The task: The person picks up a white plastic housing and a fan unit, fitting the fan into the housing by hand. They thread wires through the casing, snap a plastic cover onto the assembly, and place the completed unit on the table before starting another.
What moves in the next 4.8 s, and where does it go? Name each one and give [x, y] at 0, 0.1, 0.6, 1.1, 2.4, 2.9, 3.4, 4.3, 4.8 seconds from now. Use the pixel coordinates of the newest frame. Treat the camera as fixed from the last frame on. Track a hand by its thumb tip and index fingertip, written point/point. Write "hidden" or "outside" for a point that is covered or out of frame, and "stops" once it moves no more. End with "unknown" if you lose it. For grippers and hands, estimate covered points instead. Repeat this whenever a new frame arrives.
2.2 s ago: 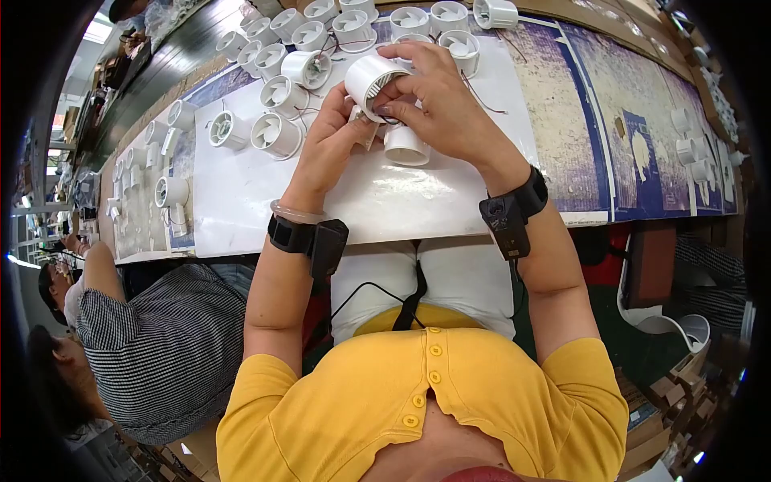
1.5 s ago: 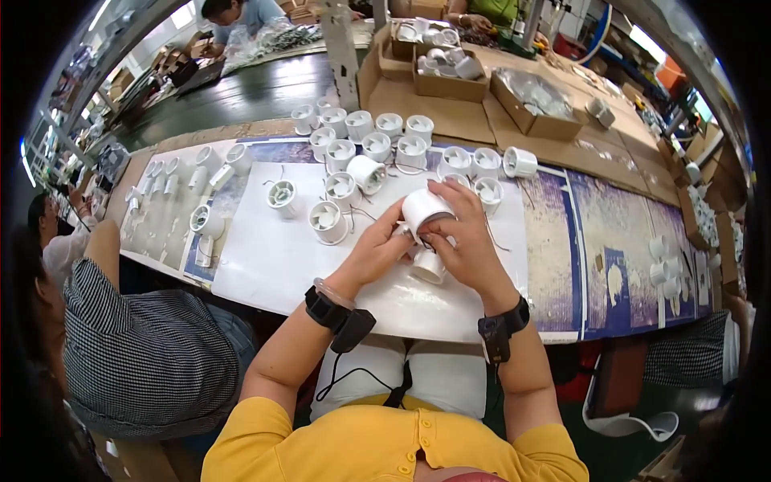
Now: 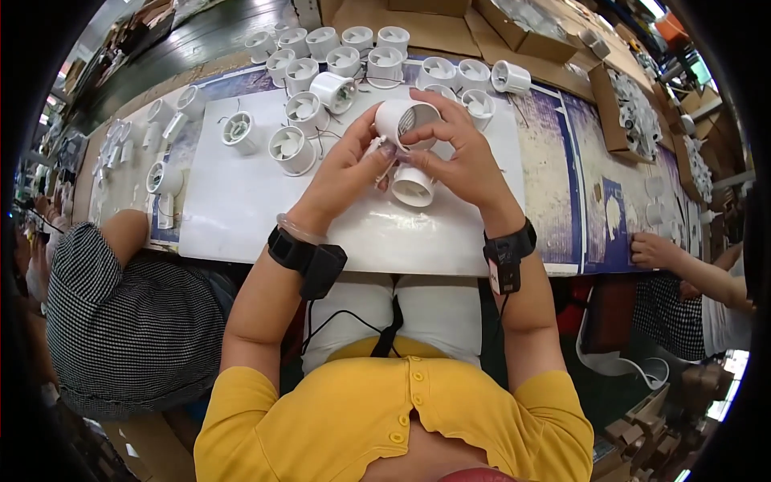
white plastic housing with handle: [405, 124] [406, 125] [402, 129] [392, 118] [373, 104] [394, 138] [406, 163] stops
white fan unit with wires: [413, 184] [413, 184] [413, 184] [413, 184] [440, 124] [434, 132] [427, 138] [416, 138] [410, 138]
left hand: [393, 149]/[390, 109] [394, 149]/[390, 109] [390, 156]/[389, 114] [385, 143]/[379, 106] [373, 137]/[350, 94] [386, 160]/[379, 135] [388, 171]/[382, 151] [387, 172]/[386, 165] [385, 167]/[381, 162]
right hand: [411, 160]/[409, 143] [413, 160]/[412, 143] [408, 166]/[407, 151] [409, 154]/[411, 135] [419, 139]/[427, 100] [423, 156]/[420, 100] [416, 154]/[404, 116] [412, 153]/[397, 116] [408, 154]/[396, 116]

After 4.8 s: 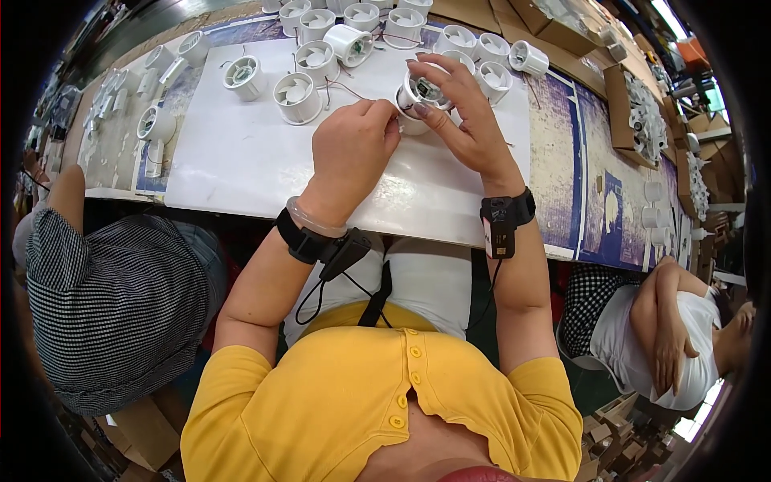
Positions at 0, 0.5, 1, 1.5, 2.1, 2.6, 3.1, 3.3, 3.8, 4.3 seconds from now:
white fan unit with wires: [426, 92] [423, 88] [423, 87] [423, 88] [417, 92] [414, 94] [409, 99] [405, 102] [430, 93] [431, 92]
left hand: [393, 120]/[390, 114] [387, 130]/[384, 127] [383, 128]/[380, 111] [379, 133]/[376, 108] [381, 143]/[383, 120] [389, 130]/[381, 129] [373, 141]/[376, 141] [369, 145]/[369, 146] [387, 66]/[397, 60] [406, 67]/[419, 64]
right hand: [421, 108]/[414, 68] [417, 104]/[411, 67] [419, 103]/[415, 65] [420, 104]/[416, 67] [411, 109]/[404, 72] [409, 112]/[400, 75] [409, 121]/[394, 88] [406, 134]/[388, 96] [434, 126]/[413, 80] [442, 90]/[410, 73]

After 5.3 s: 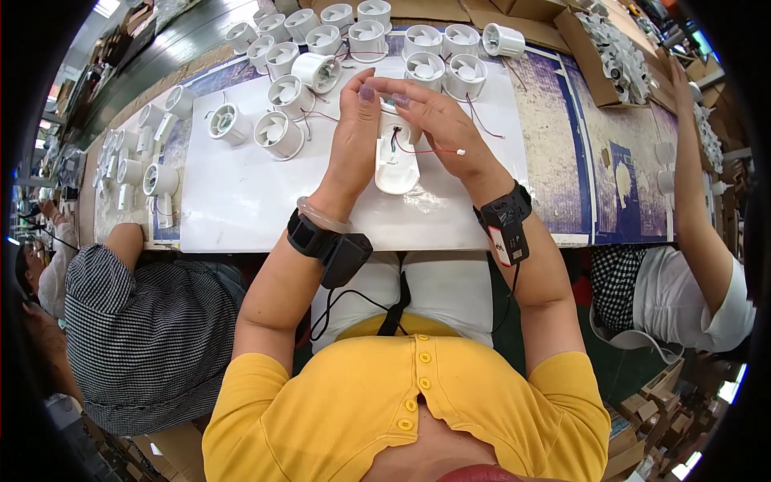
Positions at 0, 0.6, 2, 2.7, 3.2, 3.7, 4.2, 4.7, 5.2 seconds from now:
white plastic housing with handle: [396, 136] [388, 124] [384, 121] [387, 119] [398, 118] [398, 124] [386, 113] [405, 127] [408, 133]
white fan unit with wires: [395, 107] [388, 96] [381, 97] [386, 95] hidden hidden hidden hidden hidden
left hand: [359, 88]/[373, 71] [361, 84]/[383, 77] [356, 86]/[374, 87] [364, 86]/[369, 82] [418, 154]/[402, 84] [418, 154]/[412, 100] [404, 139]/[398, 91] [423, 156]/[415, 94] [420, 162]/[420, 111]
right hand: [400, 104]/[369, 87] [416, 132]/[395, 129] [412, 104]/[398, 102] [402, 108]/[394, 113] [421, 99]/[410, 97] [418, 91]/[414, 89] [421, 95]/[420, 87] [432, 80]/[424, 85] [431, 80]/[425, 80]

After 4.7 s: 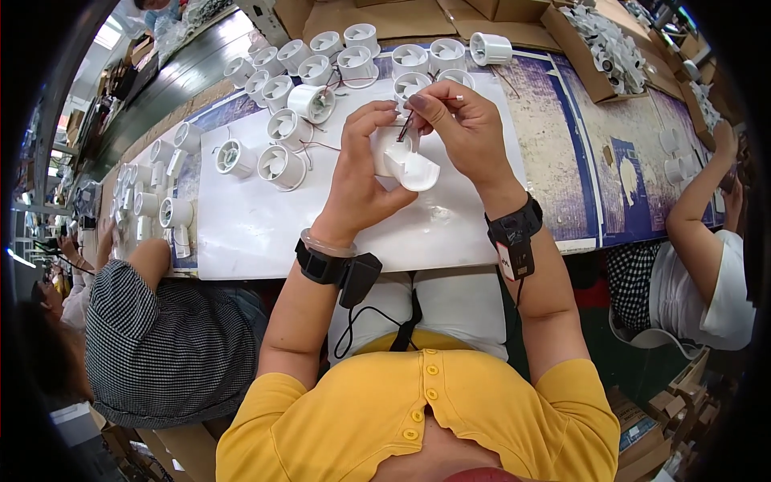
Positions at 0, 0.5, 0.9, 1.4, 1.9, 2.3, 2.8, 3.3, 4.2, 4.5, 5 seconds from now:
white plastic housing with handle: [395, 151] [399, 156] [380, 144] [408, 149] [389, 146] [406, 163] [395, 150] [398, 150] [402, 170] [422, 163] [402, 164]
left hand: [417, 177]/[400, 118] [414, 183]/[406, 134] [404, 167]/[380, 119] [416, 177]/[410, 126] [408, 175]/[373, 110] [415, 185]/[409, 136] [408, 174]/[398, 123] [413, 174]/[403, 118] [415, 197]/[403, 152] [428, 192]/[429, 147] [416, 187]/[409, 140]
right hand: [413, 103]/[408, 107] [415, 101]/[410, 102] [404, 108]/[392, 104] [414, 105]/[400, 110] [399, 96]/[381, 102] [412, 113]/[393, 116] [408, 122]/[388, 108] [409, 109]/[397, 116] [402, 119]/[384, 129] [423, 105]/[404, 116] [414, 110]/[393, 113]

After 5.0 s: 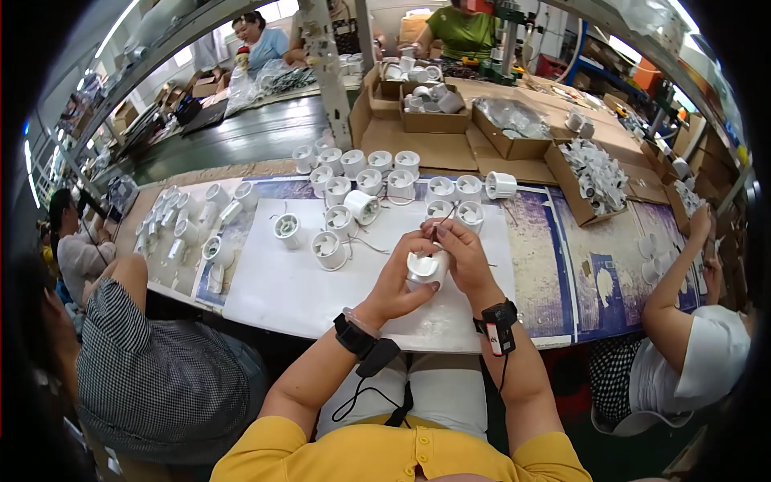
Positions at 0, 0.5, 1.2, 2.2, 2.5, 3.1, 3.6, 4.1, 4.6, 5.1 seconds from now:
left hand: [434, 287]/[436, 250] [440, 288]/[445, 253] [440, 297]/[447, 264] [442, 283]/[433, 231] [439, 281]/[429, 230] [434, 277]/[428, 231] [451, 297]/[435, 241] [443, 286]/[426, 238] [445, 291]/[433, 238] [444, 286]/[433, 238]
right hand: [443, 229]/[427, 229] [448, 229]/[437, 228] [443, 234]/[432, 229] [445, 227]/[436, 228] [445, 225]/[440, 218] [448, 226]/[451, 223] [446, 229]/[451, 225] [448, 227]/[448, 218] [435, 239]/[428, 234] [433, 247]/[424, 241]

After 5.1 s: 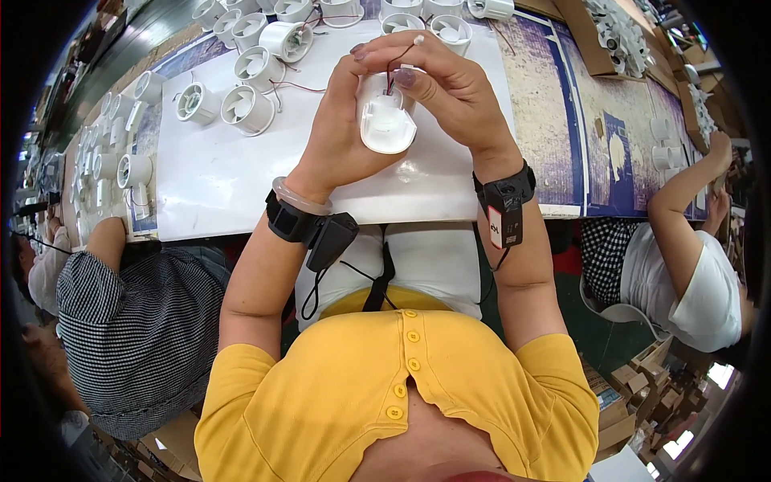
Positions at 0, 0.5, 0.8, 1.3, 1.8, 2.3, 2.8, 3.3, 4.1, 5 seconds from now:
white plastic housing with handle: [385, 110] [392, 112] [391, 110] [383, 102] [367, 78] [385, 88] [381, 89] [386, 96] [398, 66] [397, 82]
left hand: [415, 130]/[389, 62] [413, 135]/[390, 72] [412, 135]/[390, 67] [406, 124]/[346, 30] [398, 105]/[354, 35] [415, 109]/[370, 40] [332, 64]/[363, 42] [324, 64]/[356, 53] [427, 84]/[376, 27] [359, 60]/[369, 36]
right hand: [391, 74]/[374, 67] [398, 58]/[379, 57] [398, 58]/[378, 52] [401, 56]/[362, 50] [404, 57]/[375, 40] [426, 58]/[406, 51] [417, 51]/[395, 45] [423, 41]/[399, 46] [461, 21]/[416, 16] [399, 67]/[403, 37]

